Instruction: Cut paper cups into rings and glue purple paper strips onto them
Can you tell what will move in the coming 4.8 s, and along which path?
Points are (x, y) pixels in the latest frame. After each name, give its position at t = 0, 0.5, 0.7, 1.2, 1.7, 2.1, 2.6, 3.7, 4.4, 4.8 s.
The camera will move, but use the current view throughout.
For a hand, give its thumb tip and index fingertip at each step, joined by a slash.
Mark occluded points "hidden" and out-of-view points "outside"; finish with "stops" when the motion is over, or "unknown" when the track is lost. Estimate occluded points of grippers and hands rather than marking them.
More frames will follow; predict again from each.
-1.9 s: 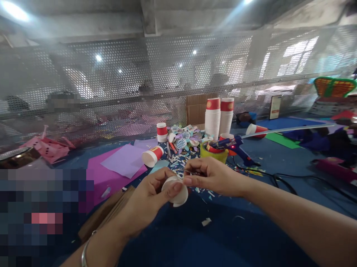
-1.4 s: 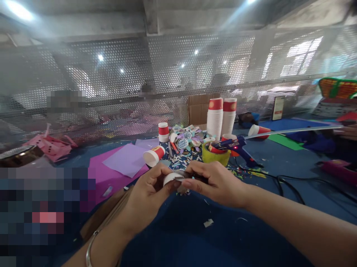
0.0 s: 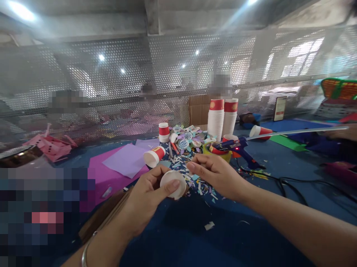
white paper cup base: (173, 185) (177, 189) (180, 193) (178, 193) (174, 189) (173, 187) (175, 191) (174, 188) (166, 177) (169, 183)
small scissors: (191, 171) (187, 173) (193, 176) (192, 179) (192, 176) (190, 177) (191, 178) (192, 175) (195, 200) (197, 194)
left hand: (181, 178)/(177, 181) (187, 187)/(187, 188) (190, 192)/(190, 193) (184, 194)/(184, 193) (180, 189)/(181, 188) (181, 184)/(182, 183) (184, 185)/(182, 183) (182, 182)/(179, 179) (167, 169)/(168, 164) (180, 190)/(171, 173)
right hand: (186, 163)/(197, 175) (181, 176)/(189, 180) (182, 182)/(189, 183) (184, 181)/(188, 183) (181, 180)/(185, 180) (180, 181)/(186, 181) (181, 182)/(190, 188) (183, 174)/(194, 184) (192, 210)/(193, 201) (194, 204)/(199, 196)

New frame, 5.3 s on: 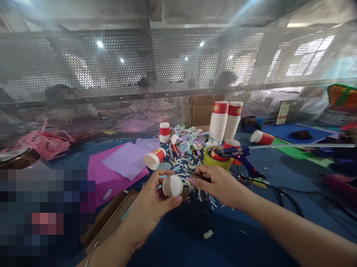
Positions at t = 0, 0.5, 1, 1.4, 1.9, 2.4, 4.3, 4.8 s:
white paper cup base: (173, 186) (179, 195) (176, 220) (183, 228) stops
small scissors: (200, 177) (195, 182) (188, 200) (187, 206) (196, 202) (197, 203) hidden hidden
light purple paper sheet: (127, 160) (127, 160) (127, 160) (127, 160) (127, 160) (128, 160) (205, 255) (133, 231)
light blue paper strip: (163, 168) (163, 168) (163, 168) (163, 168) (152, 192) (158, 195) stops
left hand: (185, 195)/(174, 175) (189, 209)/(186, 185) (179, 244)/(185, 208) (153, 255)/(170, 222) (148, 198)/(143, 194) (135, 183)/(137, 173) outside/(134, 260) (103, 208)/(107, 196)
right hand: (190, 179)/(198, 185) (187, 190)/(191, 193) (190, 211)/(190, 216) (196, 212)/(201, 215) (196, 205)/(203, 207) (197, 207)/(202, 206) unknown

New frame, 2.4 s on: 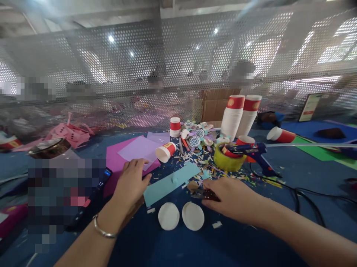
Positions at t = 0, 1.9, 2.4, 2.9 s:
light purple paper sheet: (141, 151) (213, 243) (147, 214) (169, 232)
left hand: (148, 172)/(150, 164) (138, 246)/(152, 235) (124, 191)/(127, 181) (129, 208)/(125, 205)

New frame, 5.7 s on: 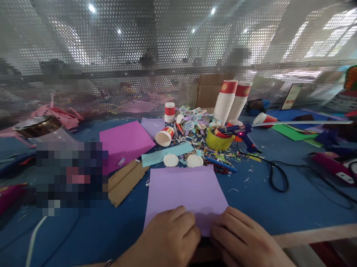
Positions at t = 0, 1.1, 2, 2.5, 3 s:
left hand: (194, 234)/(190, 248) (182, 224)/(175, 235) (171, 224)/(155, 233) (163, 219)/(150, 233) (158, 218)/(152, 229)

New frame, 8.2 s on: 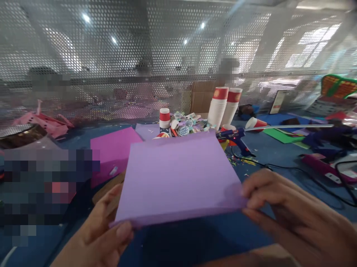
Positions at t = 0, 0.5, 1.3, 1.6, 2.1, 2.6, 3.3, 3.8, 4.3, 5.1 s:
small scissors: (214, 175) (214, 175) (216, 162) (215, 142) (200, 150) (204, 165) (207, 170) (209, 171) stops
light purple paper sheet: (178, 178) (162, 112) (146, 134) (149, 134) (150, 136) (155, 136) (161, 139) (164, 141) stops
right hand: (248, 208)/(255, 213) (215, 156)/(216, 160) (218, 164)/(225, 170) (214, 147)/(219, 152) (201, 150)/(193, 152) (196, 166)/(194, 165) (199, 171)/(200, 173) (200, 172)/(202, 176) (201, 173)/(206, 178) (201, 174)/(207, 179)

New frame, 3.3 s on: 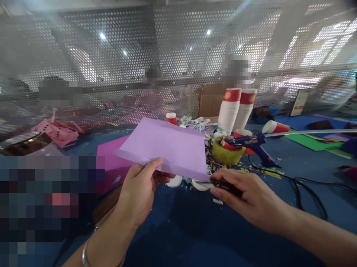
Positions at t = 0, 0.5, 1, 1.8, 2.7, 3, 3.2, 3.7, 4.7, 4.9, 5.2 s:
small scissors: (222, 186) (225, 189) (226, 189) (223, 191) (220, 192) (219, 191) (219, 191) (221, 191) (224, 170) (228, 161) (219, 173)
light purple paper sheet: (166, 148) (169, 150) (169, 150) (170, 150) (175, 154) (175, 153) (173, 151) (174, 152) (152, 140) (166, 144) (175, 145)
left hand: (166, 159)/(167, 159) (170, 160)/(170, 163) (171, 162)/(171, 163) (171, 163)/(172, 164) (174, 166)/(174, 163) (173, 165)/(175, 164) (173, 165)/(175, 164) (173, 165)/(174, 166) (172, 162)/(169, 154) (179, 167)/(180, 164) (188, 171)/(191, 167)
right hand: (212, 188)/(213, 190) (214, 190)/(217, 194) (216, 191)/(222, 198) (215, 192)/(224, 200) (216, 194)/(228, 205) (214, 193)/(229, 204) (214, 194)/(229, 204) (214, 193)/(228, 204) (213, 172)/(226, 181) (216, 167)/(221, 167) (212, 175)/(214, 175)

